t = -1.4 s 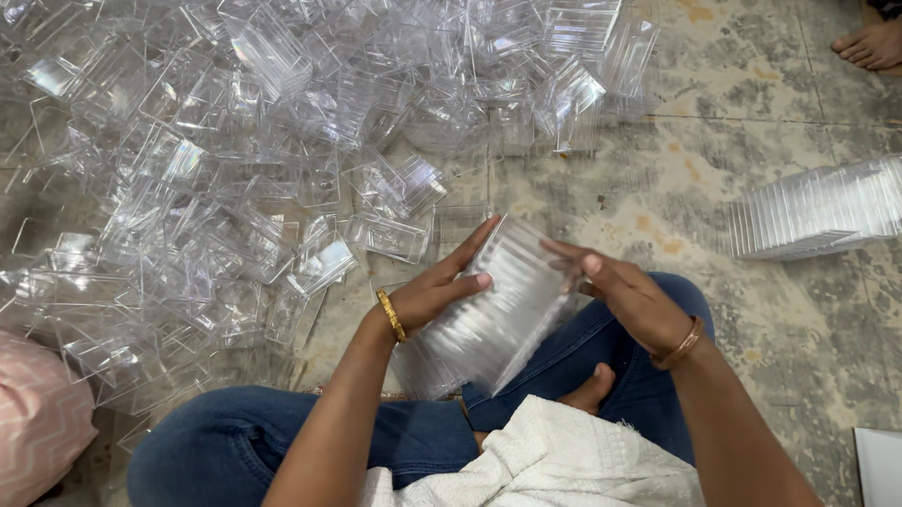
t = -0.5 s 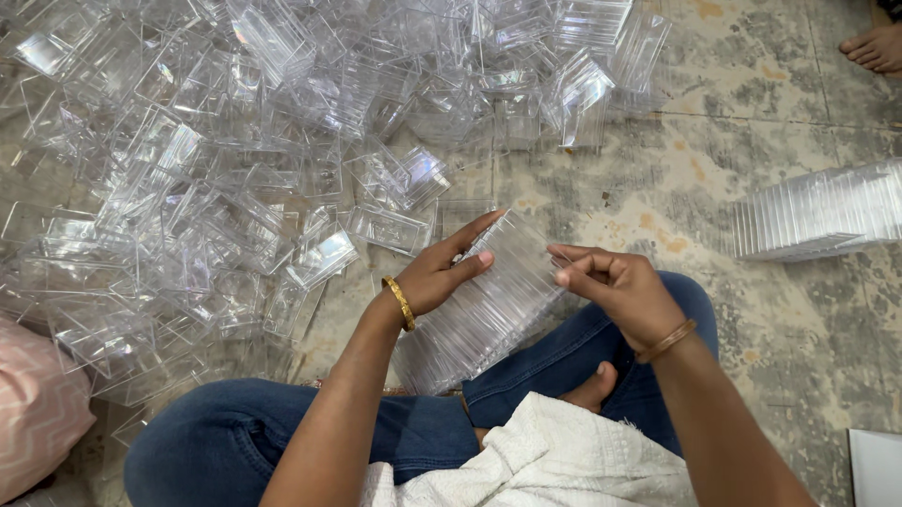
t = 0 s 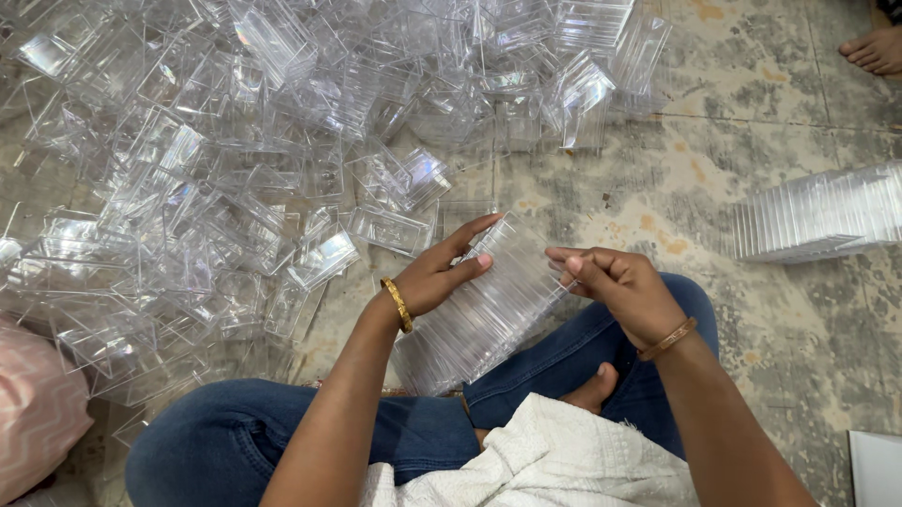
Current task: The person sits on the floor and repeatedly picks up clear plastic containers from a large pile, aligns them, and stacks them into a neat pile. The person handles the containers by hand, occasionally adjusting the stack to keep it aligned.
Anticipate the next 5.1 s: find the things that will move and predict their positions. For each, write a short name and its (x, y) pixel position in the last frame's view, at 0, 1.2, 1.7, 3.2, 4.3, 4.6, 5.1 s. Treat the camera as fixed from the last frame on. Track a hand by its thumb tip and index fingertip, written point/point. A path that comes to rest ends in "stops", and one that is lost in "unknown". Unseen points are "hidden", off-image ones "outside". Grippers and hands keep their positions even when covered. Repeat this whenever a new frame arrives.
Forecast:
stack of clear plastic containers: (493, 290) (496, 291) (489, 298) (482, 302) (484, 297) (486, 287) (553, 253)
clear plastic container: hidden (542, 242) (650, 360) hidden hidden hidden (487, 319)
left hand: (493, 260)/(498, 212) (489, 262)/(497, 218) (485, 266)/(496, 222) (482, 266)/(471, 221) (468, 240)/(472, 238) (459, 230)/(457, 232) (482, 269)/(466, 229)
right hand: (575, 259)/(559, 271) (596, 245)/(580, 267) (617, 270)/(604, 259) (535, 314)/(539, 250) (548, 304)/(549, 242) (512, 336)/(500, 287) (568, 295)/(568, 252)

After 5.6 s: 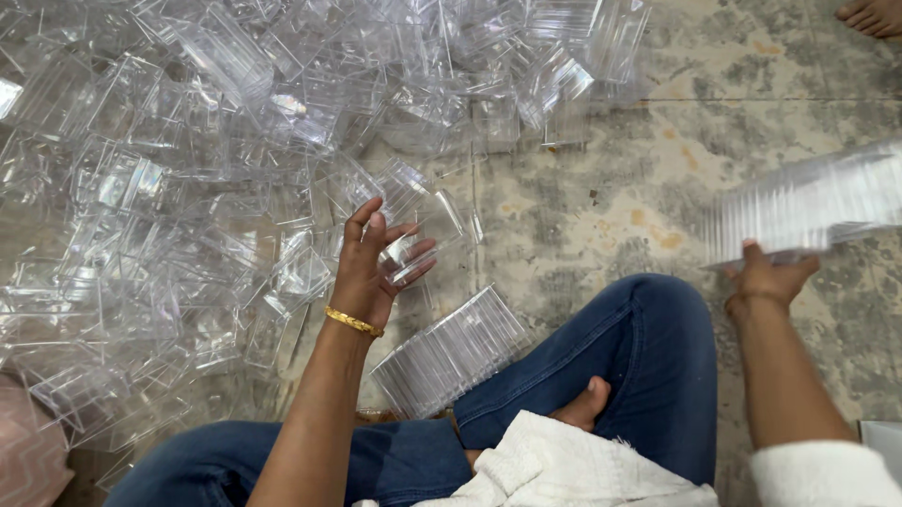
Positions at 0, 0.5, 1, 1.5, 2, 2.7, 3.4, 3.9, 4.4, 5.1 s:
stack of clear plastic containers: (768, 221) (769, 191) stops
clear plastic container: (427, 237) (435, 242) (418, 259) (427, 262) (453, 300) (416, 273) (421, 296) (462, 334) (463, 309) (469, 304)
short stack of clear plastic containers: (564, 18) (564, 18) (555, 16) (528, 103) (538, 111) stops
clear plastic container: hidden hidden hidden (507, 233) (557, 270) hidden hidden hidden hidden hidden
clear plastic container: hidden hidden hidden hidden hidden (498, 208) (485, 217) (502, 296) hidden hidden
clear plastic container: hidden hidden hidden hidden hidden hidden (537, 196) (537, 196) (532, 200) (509, 262)
left hand: (377, 220)/(377, 204) (386, 237)/(347, 205) (369, 247)/(375, 224) (389, 240)/(389, 215) (470, 279)/(467, 249) (379, 229)/(382, 233) (409, 250)/(396, 236) (471, 272)/(472, 231) (448, 243)/(451, 246) (454, 243)/(461, 225)
right hand: (744, 232)/(820, 225) (692, 136)/(709, 126) outside/(615, 1) (562, 174)/(544, 142) (571, 234)/(565, 225) (514, 265)/(480, 240) (508, 219)/(506, 214) (520, 283)/(514, 284) (555, 227)/(534, 200) (542, 240)/(540, 226)

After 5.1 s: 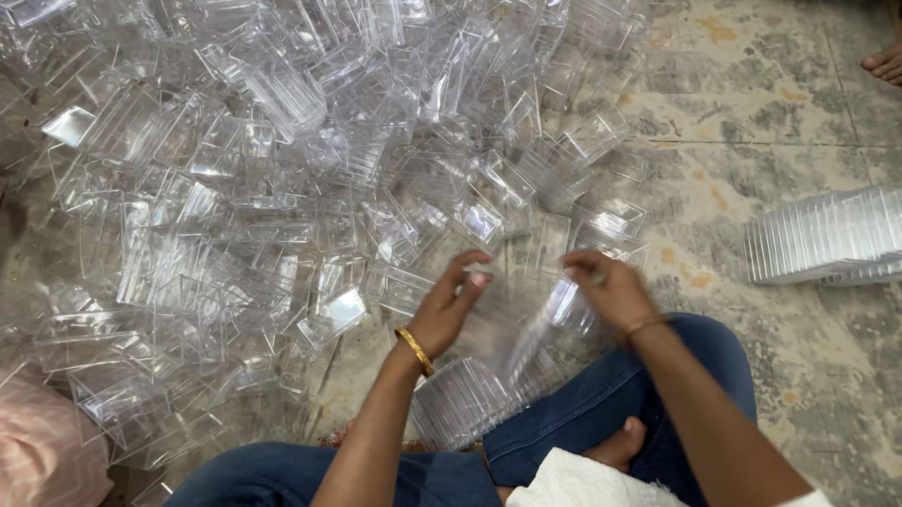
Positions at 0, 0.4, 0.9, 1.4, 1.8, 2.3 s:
clear plastic container: (493, 338) (466, 321) (471, 339) (475, 353) (466, 338) (477, 349)
clear plastic container: hidden (611, 255) (539, 256) (513, 325) hidden hidden
clear plastic container: (610, 221) (610, 221) (610, 221) (610, 221) (614, 222) (532, 273)
left hand: (481, 277)/(487, 259) (440, 254)/(442, 252) (474, 269)/(475, 238) (483, 279)/(490, 252) (456, 267)/(468, 252) (475, 275)/(477, 238)
right hand: (565, 276)/(564, 262) (640, 263)/(638, 262) (592, 273)/(574, 280) (566, 307)/(549, 322) (625, 237)/(628, 230) (588, 281)/(572, 284)

